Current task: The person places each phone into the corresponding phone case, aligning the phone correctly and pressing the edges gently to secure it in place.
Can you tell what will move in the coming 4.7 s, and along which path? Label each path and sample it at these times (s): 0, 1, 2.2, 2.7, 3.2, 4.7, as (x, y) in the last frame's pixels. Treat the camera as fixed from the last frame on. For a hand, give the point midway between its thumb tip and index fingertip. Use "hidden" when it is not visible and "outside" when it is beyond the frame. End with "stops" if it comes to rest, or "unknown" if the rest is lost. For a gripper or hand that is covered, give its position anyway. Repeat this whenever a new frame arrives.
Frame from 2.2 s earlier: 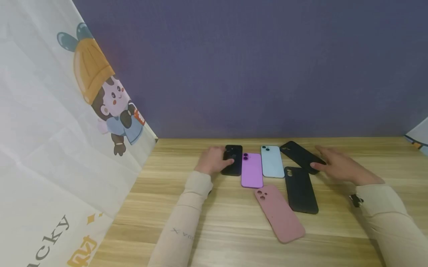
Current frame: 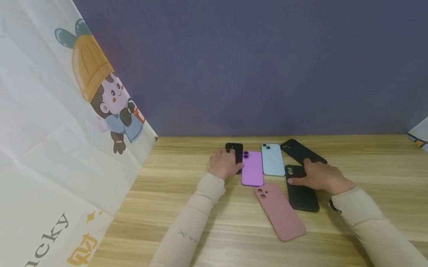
left hand: (240, 157) (235, 155) (233, 159) (231, 156) (229, 153) (227, 154)
right hand: (303, 172) (303, 171) (301, 170) (303, 168) (306, 166) (305, 164)

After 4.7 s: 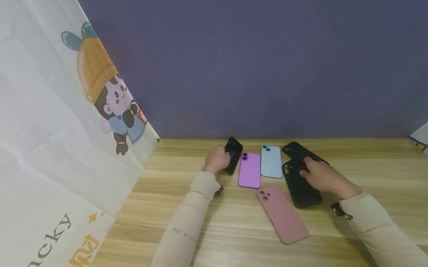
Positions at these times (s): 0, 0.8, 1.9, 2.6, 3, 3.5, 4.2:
black smartphone: (232, 156) (234, 154) (236, 152) (238, 151) stops
black phone case: (302, 183) (301, 178) (301, 174) (303, 172) (303, 171) (302, 170) (301, 166)
left hand: (229, 156) (231, 153) (232, 150) (234, 150) stops
right hand: (306, 166) (306, 162) (309, 160) (310, 158) (311, 157) (311, 156) (312, 152)

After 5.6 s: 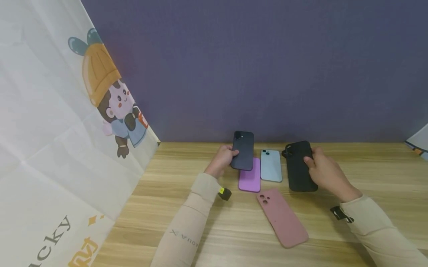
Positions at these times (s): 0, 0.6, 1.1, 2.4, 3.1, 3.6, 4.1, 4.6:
black smartphone: (243, 151) (244, 151) (246, 151) (251, 154) (253, 154) (255, 155) (257, 155) (259, 155)
left hand: (240, 152) (242, 152) (244, 152) (249, 155) (252, 156) (252, 155) (255, 156) (257, 156)

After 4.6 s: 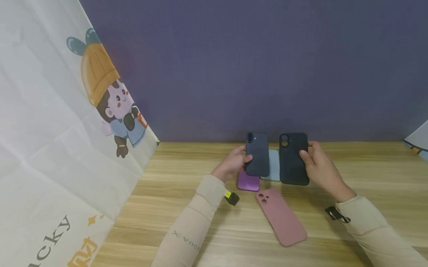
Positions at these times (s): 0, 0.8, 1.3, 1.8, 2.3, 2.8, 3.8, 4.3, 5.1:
black smartphone: (257, 154) (258, 155) (260, 155) (261, 156) (262, 157) (263, 157) (264, 158) stops
left hand: (256, 155) (257, 156) (258, 157) (260, 157) (261, 158) (261, 158) (263, 159) stops

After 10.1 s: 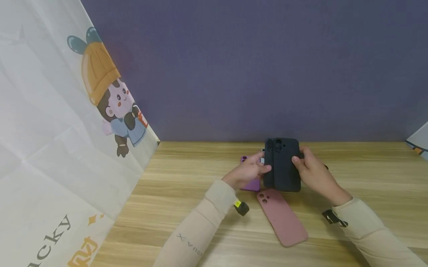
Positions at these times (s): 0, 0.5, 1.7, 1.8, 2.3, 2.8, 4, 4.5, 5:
black phone case: (286, 165) (286, 165) (284, 165) (284, 165) (283, 166) (283, 166) (272, 155) stops
left hand: (271, 160) (273, 160) (277, 160) (277, 160) (279, 159) (281, 162) (271, 152) stops
right hand: (298, 152) (297, 152) (296, 152) (295, 152) (294, 153) (295, 152) (287, 170) stops

